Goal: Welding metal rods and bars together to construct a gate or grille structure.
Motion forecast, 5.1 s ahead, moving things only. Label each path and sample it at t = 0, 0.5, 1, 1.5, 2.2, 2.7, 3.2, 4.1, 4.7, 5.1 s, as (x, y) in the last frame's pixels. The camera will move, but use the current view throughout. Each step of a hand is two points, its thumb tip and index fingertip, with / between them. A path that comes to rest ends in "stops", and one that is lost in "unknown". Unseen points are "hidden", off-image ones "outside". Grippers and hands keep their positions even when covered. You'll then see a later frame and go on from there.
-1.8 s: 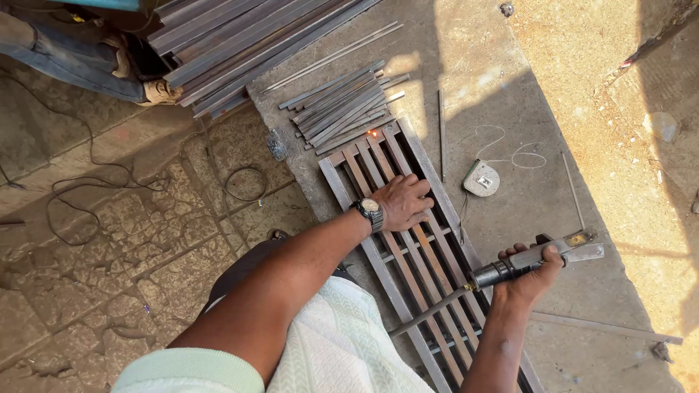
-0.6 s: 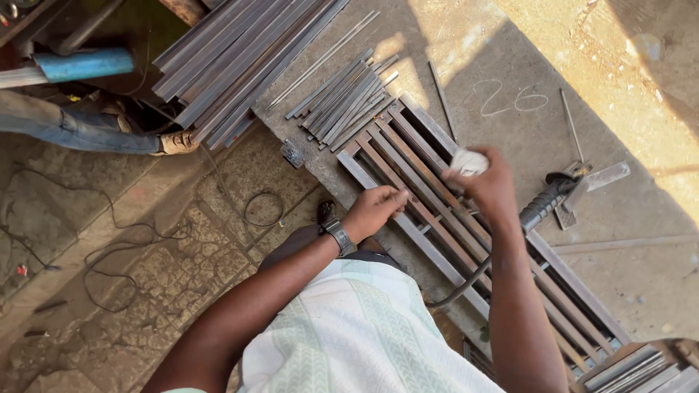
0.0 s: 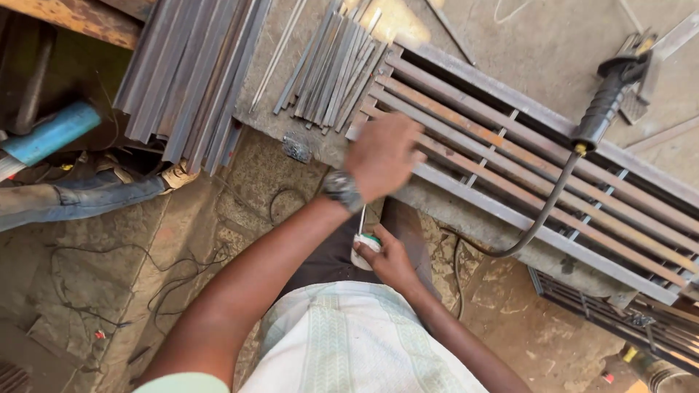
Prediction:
left hand: (422, 157)/(410, 140) (456, 167)/(449, 153) (452, 171)/(445, 156) (453, 175)/(442, 158) (452, 174)/(441, 156) (457, 171)/(459, 135) (445, 148)/(457, 138) (444, 145)/(451, 122) stops
right hand: (355, 248)/(358, 234) (338, 211)/(343, 204) (340, 213)/(343, 208) (335, 217)/(340, 216) (334, 215)/(340, 212) (337, 214)/(340, 206) (342, 197)/(350, 191) (337, 199)/(348, 186) stops

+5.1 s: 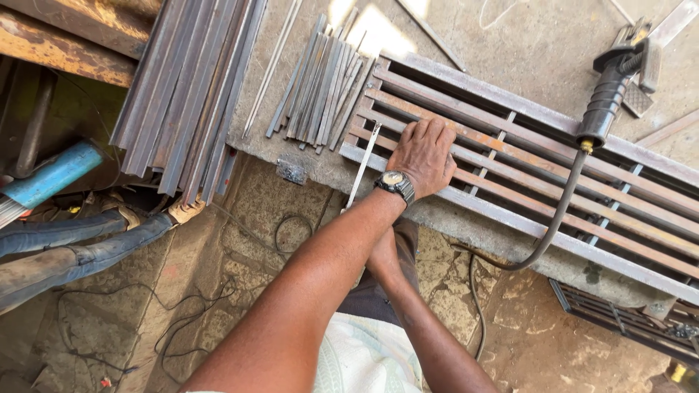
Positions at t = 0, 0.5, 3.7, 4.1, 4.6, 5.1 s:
welding electrode holder: (609, 90) (609, 90) hidden (506, 157) (456, 178) (460, 179)
tape measure: hidden (344, 200) (485, 78) stops
right hand: (348, 225)/(356, 213) (341, 194)/(348, 186) unknown

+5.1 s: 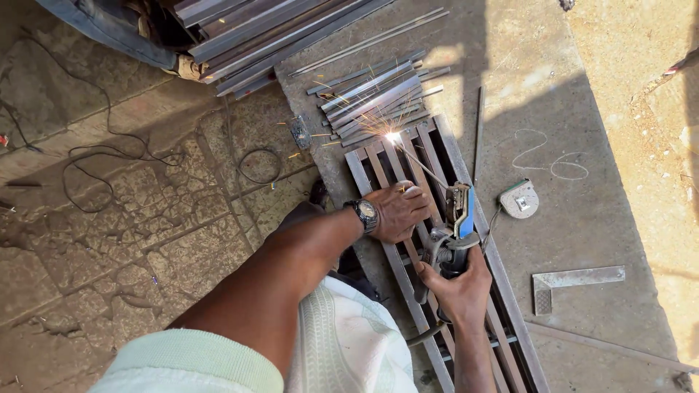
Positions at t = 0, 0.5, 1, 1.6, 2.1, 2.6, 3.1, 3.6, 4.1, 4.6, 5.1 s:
welding electrode holder: (454, 246) (457, 242) (459, 241) (442, 236) (444, 238) (446, 238) (444, 237) (469, 246) (508, 340) outside outside
left hand: (410, 230)/(426, 212) (408, 230)/(423, 213) (407, 228)/(422, 215) (406, 228)/(422, 210) (406, 231)/(424, 211) (409, 230)/(425, 212) (406, 229)/(421, 212) (409, 227)/(423, 213) (430, 224)/(449, 209) (332, 246)/(329, 227) (243, 375)/(234, 373)
right hand: (420, 263)/(445, 239) (428, 261)/(450, 239) (430, 261)/(452, 236) (413, 263)/(435, 234) (413, 263)/(437, 236) (417, 262)/(439, 237) (417, 261)/(437, 235) (450, 261)/(461, 240) (504, 351)/(502, 323) outside outside

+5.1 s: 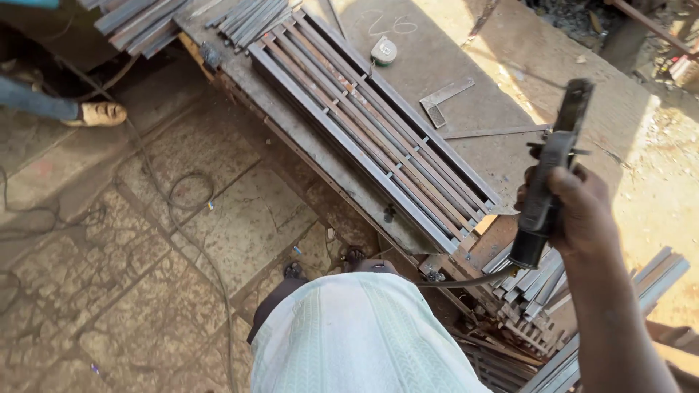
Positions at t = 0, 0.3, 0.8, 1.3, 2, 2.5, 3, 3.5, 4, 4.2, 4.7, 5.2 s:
welding electrode holder: (552, 175) (506, 215) (477, 227) (475, 225) (474, 224) (473, 221) (475, 221) (462, 225) stops
left hand: (226, 375)/(216, 385) (265, 355)/(247, 353) outside (289, 392)/(271, 390) outside outside outside stops
right hand: (547, 178)/(540, 162) (479, 240)/(500, 223) (459, 260)/(479, 238) (460, 257)/(479, 234) (459, 257)/(477, 233) (456, 255)/(477, 231) (458, 255)/(476, 232) (453, 260)/(474, 238) (451, 258)/(468, 229) (451, 258)/(467, 229) (449, 257)/(469, 227) (446, 258)/(467, 221)

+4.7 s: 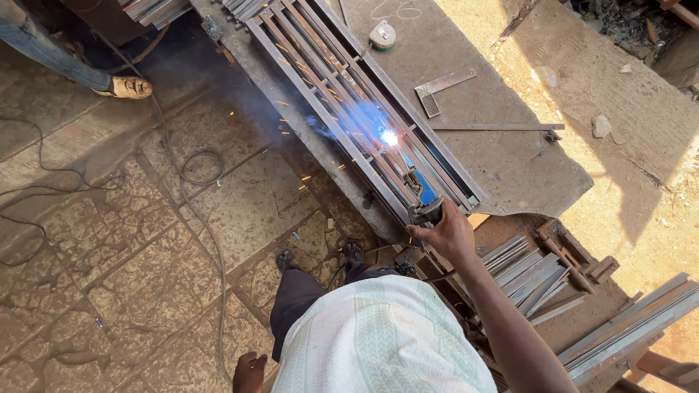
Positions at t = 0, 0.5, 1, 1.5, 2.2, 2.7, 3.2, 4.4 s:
welding electrode holder: (424, 200) (423, 198) (414, 205) (409, 202) (408, 206) (408, 207) (415, 204) (398, 211)
right hand: (408, 232)/(435, 206) (405, 232)/(434, 200) (402, 238)/(431, 211) (399, 237)/(426, 202) (399, 240)/(426, 195) (398, 241)/(426, 198) (400, 236)/(424, 209) (389, 244)/(415, 203)

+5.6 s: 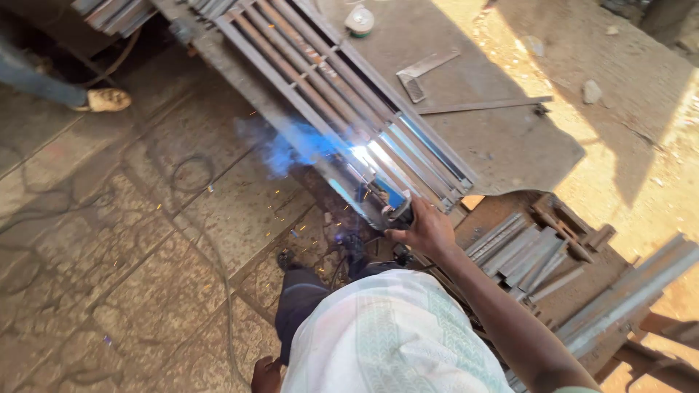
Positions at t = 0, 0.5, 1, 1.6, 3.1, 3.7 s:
welding electrode holder: (393, 205) (606, 164) (591, 133) (563, 124) stops
rectangular steel grille: (342, 100) (342, 100) (342, 100) (342, 100) (353, 73) (355, 76)
right hand: (389, 236)/(412, 189) (615, 130)/(601, 141) (578, 135)/(601, 135) (425, 119)/(436, 110) (409, 187)/(433, 212) (433, 176)/(429, 175)

